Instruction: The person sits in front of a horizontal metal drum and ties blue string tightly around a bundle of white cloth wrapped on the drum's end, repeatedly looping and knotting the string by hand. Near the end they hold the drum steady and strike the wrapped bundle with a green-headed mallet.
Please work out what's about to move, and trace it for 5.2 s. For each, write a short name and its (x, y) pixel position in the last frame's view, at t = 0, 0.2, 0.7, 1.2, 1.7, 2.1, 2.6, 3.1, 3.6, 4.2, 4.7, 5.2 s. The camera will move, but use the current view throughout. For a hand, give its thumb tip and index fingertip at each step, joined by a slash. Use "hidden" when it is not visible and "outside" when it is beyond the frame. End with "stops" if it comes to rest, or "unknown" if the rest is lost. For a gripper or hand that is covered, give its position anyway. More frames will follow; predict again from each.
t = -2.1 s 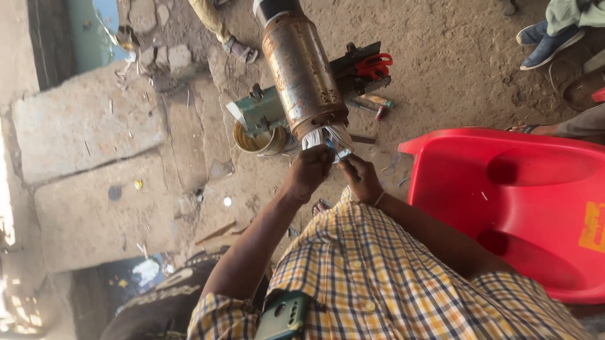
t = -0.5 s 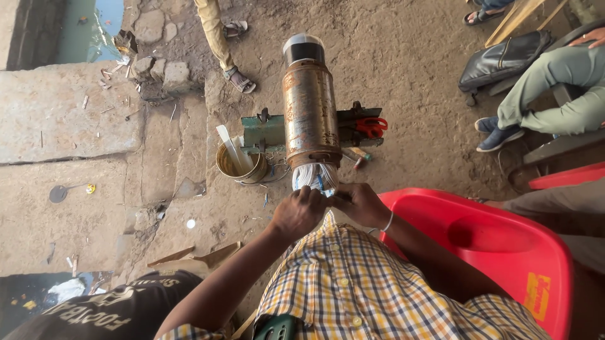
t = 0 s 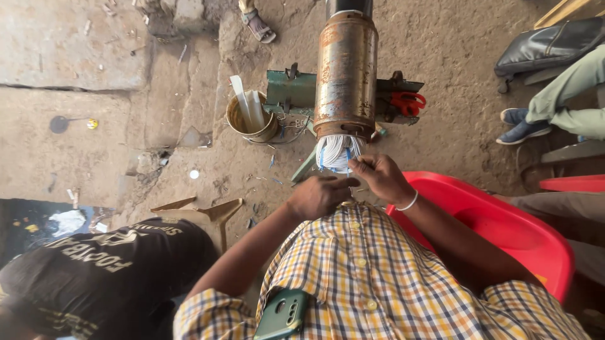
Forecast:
red-handled scissors: (404, 102) (404, 102) (404, 102) (391, 122) (445, 142) (394, 184) (348, 173) (445, 147) (380, 123) stops
length of blue string: (349, 170) (349, 171) (351, 180) (326, 178) (311, 181) (315, 171) (319, 169) (302, 195) (314, 203) (316, 189) (345, 165) (327, 157)
left hand: (349, 203)/(351, 197) (357, 188)/(354, 186) (342, 185)/(342, 193) (312, 167)/(306, 170) (310, 168)/(314, 169) (308, 173)/(309, 172) (314, 168)/(315, 167) (301, 194)/(302, 191) (308, 197)/(309, 194) (297, 190)/(300, 189) (294, 190)/(294, 179) (296, 174)/(299, 171)
right hand: (351, 162)/(365, 179) (354, 160)/(368, 177) (365, 191)/(377, 196) (401, 128)/(403, 118) (454, 153)/(443, 138) (402, 184)/(396, 189) (358, 180)/(350, 180) (450, 163)/(444, 148) (391, 123)/(389, 123) (334, 196)/(332, 184) (361, 172)/(365, 168) (333, 167)/(336, 161)

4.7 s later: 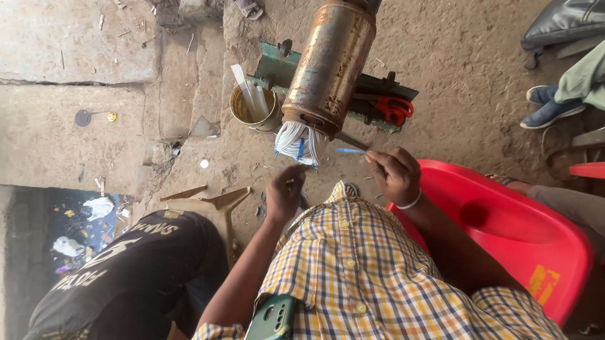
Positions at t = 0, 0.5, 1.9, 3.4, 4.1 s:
length of blue string: (350, 151) (332, 143) (328, 151) (329, 159) (318, 149)
left hand: (301, 176)/(301, 166) (303, 160)/(306, 157) (302, 155)/(305, 148) (297, 158)/(302, 151) (300, 156)/(299, 146)
right hand: (367, 157)/(371, 153) (339, 153)/(341, 147) (336, 156)/(339, 154) (344, 167)/(343, 166) (325, 153)/(323, 152)

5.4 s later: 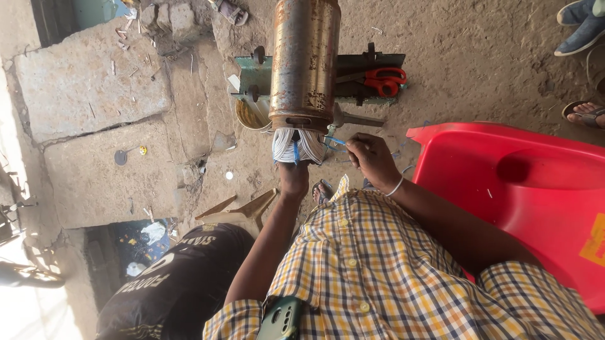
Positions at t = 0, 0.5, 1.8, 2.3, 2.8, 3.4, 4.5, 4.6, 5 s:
length of blue string: (336, 142) (331, 146) (329, 143) (329, 158) (330, 144) (330, 144) (315, 144) (315, 146) hidden
left hand: (306, 153)/(302, 139) (309, 152)/(305, 138) (299, 193)/(301, 189) (326, 194)/(336, 186) (324, 149)/(335, 132) (327, 141)/(340, 124) (313, 160)/(320, 155) (316, 175)/(320, 169) (336, 148)/(346, 134)
right hand: (349, 144)/(348, 154) (345, 151)/(348, 161) (334, 138)/(334, 134) (334, 151)/(329, 154) (332, 141)/(332, 144) (333, 148)/(330, 153) (329, 149)/(323, 146) (327, 153)/(321, 145) (328, 149)/(324, 152)

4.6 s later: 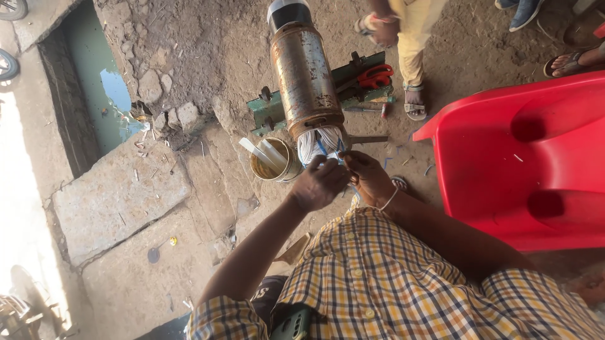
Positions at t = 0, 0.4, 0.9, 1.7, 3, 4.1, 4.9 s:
length of blue string: (337, 156) hidden hidden (348, 170) (345, 177) (357, 160) (356, 157)
left hand: (347, 180)/(348, 173) (357, 146)/(361, 131) (350, 148)/(347, 147) (344, 192)/(342, 180) (334, 196)/(349, 178) (329, 176)/(336, 176) (309, 166)/(318, 167)
right hand: (350, 159)/(341, 156) (349, 156)/(346, 159) (352, 152)/(352, 158) (354, 176)/(349, 177) (356, 197)/(355, 187) (366, 166)/(366, 153) (369, 154)/(395, 151)

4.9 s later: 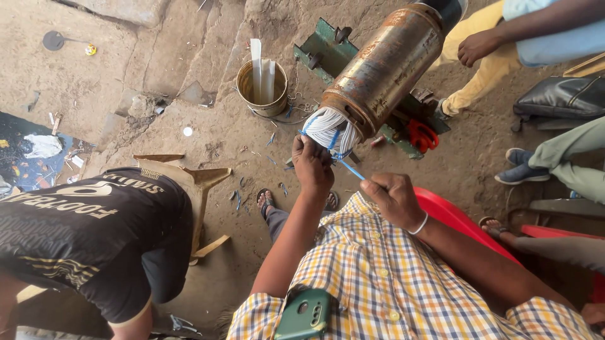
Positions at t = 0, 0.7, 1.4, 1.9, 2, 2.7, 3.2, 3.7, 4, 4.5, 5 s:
red-handled scissors: (419, 133) (415, 128) (430, 202) (375, 177) (375, 177) (461, 155) (411, 128) (414, 117) stops
length of blue string: (350, 169) (362, 170) (347, 159) (349, 154) (349, 154) (310, 186) (334, 200) (389, 202) (389, 245) (365, 189) (365, 189)
left hand: (305, 135)/(311, 144) (352, 158)/(329, 150) (339, 167)/(340, 167) (341, 166)/(343, 164) (341, 166)/(344, 163) (308, 188)/(312, 188) (328, 195)/(329, 192) (347, 195)/(353, 192) (344, 200)/(353, 202) (365, 193)/(395, 186) (333, 96)/(319, 48)
right hand: (365, 180)/(383, 196) (422, 132)/(427, 126) (440, 213)/(424, 204) (386, 188)/(370, 179) (387, 189)/(370, 178) (464, 170)/(469, 160) (424, 136)/(422, 130) (422, 212)/(415, 209) (454, 315)/(463, 319) outside outside

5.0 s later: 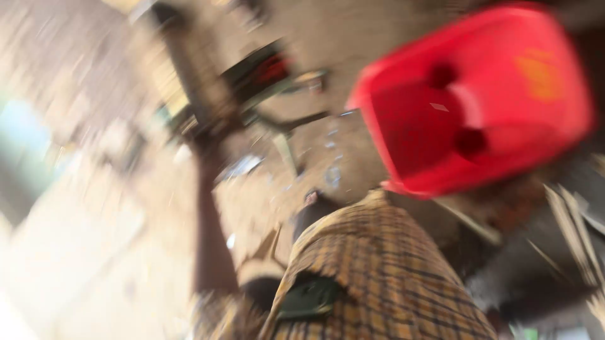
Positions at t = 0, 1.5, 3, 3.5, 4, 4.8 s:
green-handled mallet: hidden hidden (523, 314) (447, 159) (297, 138) (288, 125)
left hand: (218, 132)/(175, 126) (243, 130)/(224, 134) (208, 139)/(222, 134) (220, 136)/(213, 130) (223, 142)/(217, 133) (219, 150)/(216, 141)
right hand: (493, 283)/(519, 296) (299, 190)/(304, 192) (505, 296)/(527, 318) (436, 166)/(448, 168) (307, 154)/(312, 147) (292, 146)/(293, 138)

